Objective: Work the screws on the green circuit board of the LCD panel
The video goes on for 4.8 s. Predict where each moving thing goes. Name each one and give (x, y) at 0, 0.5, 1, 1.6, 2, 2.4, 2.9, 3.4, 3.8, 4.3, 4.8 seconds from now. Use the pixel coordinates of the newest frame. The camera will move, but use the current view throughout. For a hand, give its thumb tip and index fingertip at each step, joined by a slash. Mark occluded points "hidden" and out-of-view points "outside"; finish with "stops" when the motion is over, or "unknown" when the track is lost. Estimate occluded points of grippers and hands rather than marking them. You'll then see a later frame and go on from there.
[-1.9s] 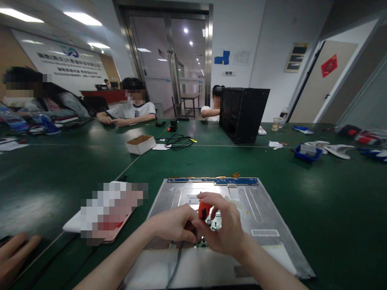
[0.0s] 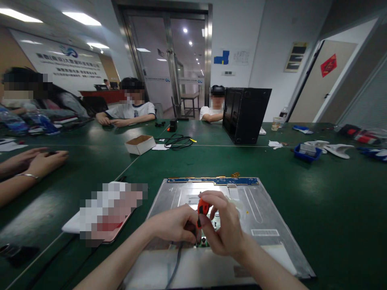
right hand: (205, 220)/(200, 201) (201, 221)/(204, 204) (198, 223)/(203, 204) (196, 224)/(198, 202) (201, 220)/(195, 204) stops

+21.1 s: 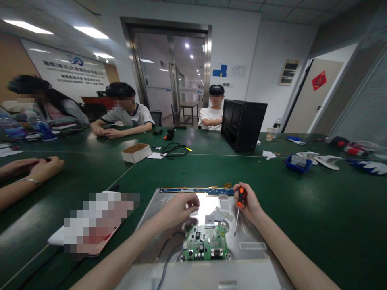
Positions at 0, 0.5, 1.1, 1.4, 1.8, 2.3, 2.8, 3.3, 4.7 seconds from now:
orange and black screwdriver: (240, 203) (240, 202) (239, 202) (239, 201) (240, 199) (238, 199) (241, 189) (241, 187) (235, 197)
small dark screw: (198, 207) (225, 222) (226, 225) stops
left hand: (196, 208)/(197, 212) (221, 221)/(223, 227) (222, 225)/(226, 231) (223, 223)/(227, 230) (221, 223)/(225, 231) (220, 225)/(224, 231) stops
right hand: (238, 182)/(236, 190) (241, 182)/(239, 189) (239, 182)/(238, 189) (239, 182)/(237, 189) (240, 181)/(238, 188) (239, 180)/(239, 189) (249, 172)/(244, 183) (251, 174)/(245, 183) (232, 200)/(238, 180)

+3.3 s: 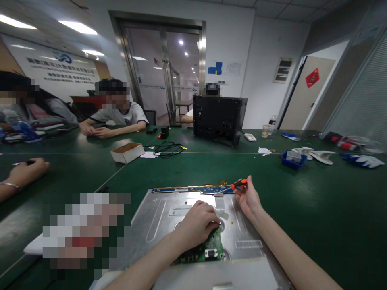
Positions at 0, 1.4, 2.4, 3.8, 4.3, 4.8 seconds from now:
orange and black screwdriver: (236, 185) (228, 196) (226, 197) stops
right hand: (246, 171)/(240, 181) (225, 199)/(231, 178) (222, 202)/(227, 182) stops

